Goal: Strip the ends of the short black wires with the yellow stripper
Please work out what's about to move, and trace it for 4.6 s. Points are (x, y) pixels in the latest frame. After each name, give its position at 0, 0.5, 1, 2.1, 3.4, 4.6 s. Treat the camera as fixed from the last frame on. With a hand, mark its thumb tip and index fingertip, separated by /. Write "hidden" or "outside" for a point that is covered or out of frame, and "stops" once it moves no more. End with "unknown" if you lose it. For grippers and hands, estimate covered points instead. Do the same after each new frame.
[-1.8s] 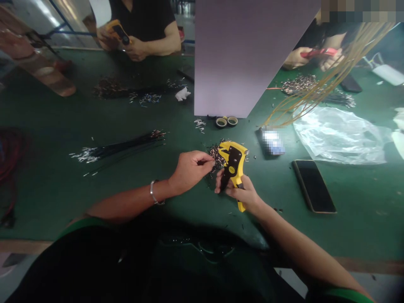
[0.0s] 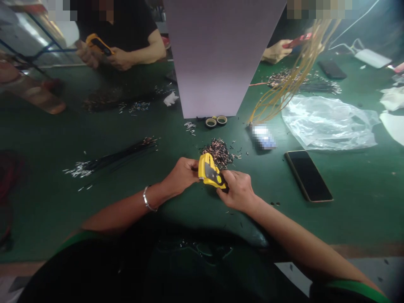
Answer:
yellow and black wire stripper: (212, 173) (214, 172) (229, 164) (224, 169) (218, 170) (221, 170)
short black wire: hidden (197, 170) (194, 157) (196, 159) (196, 155) (197, 155)
left hand: (213, 183)/(209, 177) (205, 178)/(204, 179) (202, 162)/(204, 163) (198, 162)/(200, 165) (199, 156)/(200, 158) (198, 157)/(201, 155)
right hand: (218, 186)/(218, 183) (218, 187)/(221, 186) (226, 187)/(218, 175) (225, 196)/(217, 186) (217, 192)/(216, 184) (221, 197)/(212, 185)

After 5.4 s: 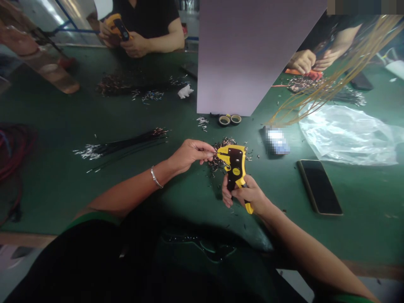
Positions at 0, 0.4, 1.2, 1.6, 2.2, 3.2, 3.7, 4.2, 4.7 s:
right hand: (231, 196)/(227, 186) (229, 194)/(227, 185) (227, 191)/(227, 183) (233, 193)/(227, 180) (231, 195)/(223, 180) (228, 191)/(226, 182) (226, 189)/(226, 181) (232, 192)/(225, 179) (231, 194)/(224, 180)

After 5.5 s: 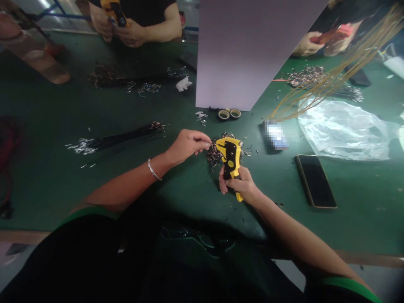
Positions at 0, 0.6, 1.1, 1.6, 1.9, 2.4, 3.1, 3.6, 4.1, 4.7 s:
yellow and black wire stripper: (232, 162) (232, 161) (238, 160) (236, 162) (238, 161) (236, 161) (263, 147) (262, 152) (263, 151) (236, 158)
short black wire: (207, 141) (209, 142) (206, 141) (202, 141) (199, 142) (203, 159) (210, 177) (213, 188) (214, 187) (211, 167)
left hand: (209, 145)/(211, 144) (208, 144)/(210, 143) (209, 143)/(211, 144) (209, 141)/(211, 144) (209, 141)/(211, 144) (209, 144)/(212, 150) (215, 159)/(218, 163) (222, 170)/(225, 174) (221, 169)/(224, 173) (211, 155)/(213, 163)
right hand: (225, 184)/(223, 175) (223, 181)/(223, 173) (229, 184)/(226, 171) (230, 189)/(222, 174) (231, 188)/(224, 172) (226, 187)/(222, 171) (240, 166)/(242, 152) (239, 171)/(242, 166) (240, 170)/(243, 162) (225, 180)/(222, 164)

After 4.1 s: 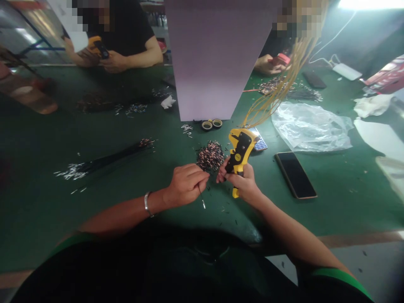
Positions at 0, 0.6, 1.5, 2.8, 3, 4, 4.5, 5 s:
yellow and black wire stripper: (240, 156) (219, 164) (209, 169) (210, 166) (211, 164) (229, 170) (224, 174) (224, 176)
short black wire: (201, 194) (197, 176) (193, 173) (196, 169) (196, 166) (182, 159) (185, 168) (186, 169)
left hand: (206, 176)/(209, 180) (196, 165)/(199, 172) (206, 172)/(205, 177) (202, 168)/(204, 174) (200, 167)/(205, 169) (190, 152)/(194, 153) (197, 160)/(200, 159) (197, 161)/(201, 161)
right hand: (223, 175)/(225, 168) (212, 187)/(208, 172) (215, 184)/(212, 166) (215, 182)/(218, 179) (215, 182)/(217, 179) (222, 189)/(219, 179) (217, 194)/(213, 189) (214, 194)/(213, 189)

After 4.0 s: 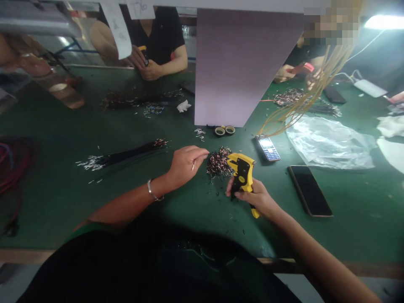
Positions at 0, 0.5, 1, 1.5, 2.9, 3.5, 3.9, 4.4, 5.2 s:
yellow and black wire stripper: (243, 177) (238, 180) (238, 181) (237, 182) (238, 176) (248, 167) (231, 180) (228, 180) (231, 181)
short black wire: (197, 161) (200, 169) (201, 171) (202, 170) (201, 161) (210, 176) (207, 178) (210, 180) (200, 159)
left hand: (206, 154)/(209, 156) (213, 163)/(215, 162) (212, 164)/(216, 165) (212, 165)/(216, 165) (210, 157)/(211, 160) (208, 165)/(214, 166) (208, 166)/(214, 167) (212, 169)/(217, 170) (205, 161)/(207, 163)
right hand: (234, 194)/(232, 184) (230, 199)/(226, 194) (227, 198)/(225, 194) (226, 195)/(228, 195) (228, 191)/(230, 187) (238, 175)/(241, 172) (237, 189)/(240, 182) (228, 171)/(226, 175) (236, 192)/(237, 181)

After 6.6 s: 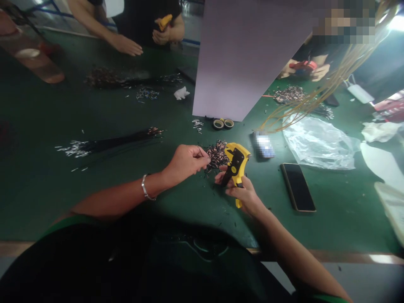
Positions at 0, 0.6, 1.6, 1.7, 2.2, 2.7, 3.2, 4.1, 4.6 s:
yellow and black wire stripper: (236, 167) (227, 167) (226, 170) (225, 170) (224, 170) (224, 167) (232, 172) (233, 176) (233, 178)
short black wire: (201, 153) (204, 155) (206, 159) (207, 160) (207, 159) (203, 153) (200, 149) (202, 151) (202, 152)
left hand: (209, 160)/(208, 163) (209, 165)/(208, 167) (213, 170)/(211, 171) (213, 170)/(211, 171) (214, 170)/(211, 171) (210, 160)/(208, 162) (205, 152)/(207, 152) (206, 154)/(209, 158) (207, 154)/(209, 157)
right hand: (227, 191)/(222, 169) (222, 191)/(216, 174) (217, 185)/(216, 180) (217, 186)/(216, 182) (213, 183)/(217, 183) (214, 180)/(218, 181) (224, 192)/(221, 179) (227, 199)/(219, 186) (226, 199)/(222, 192)

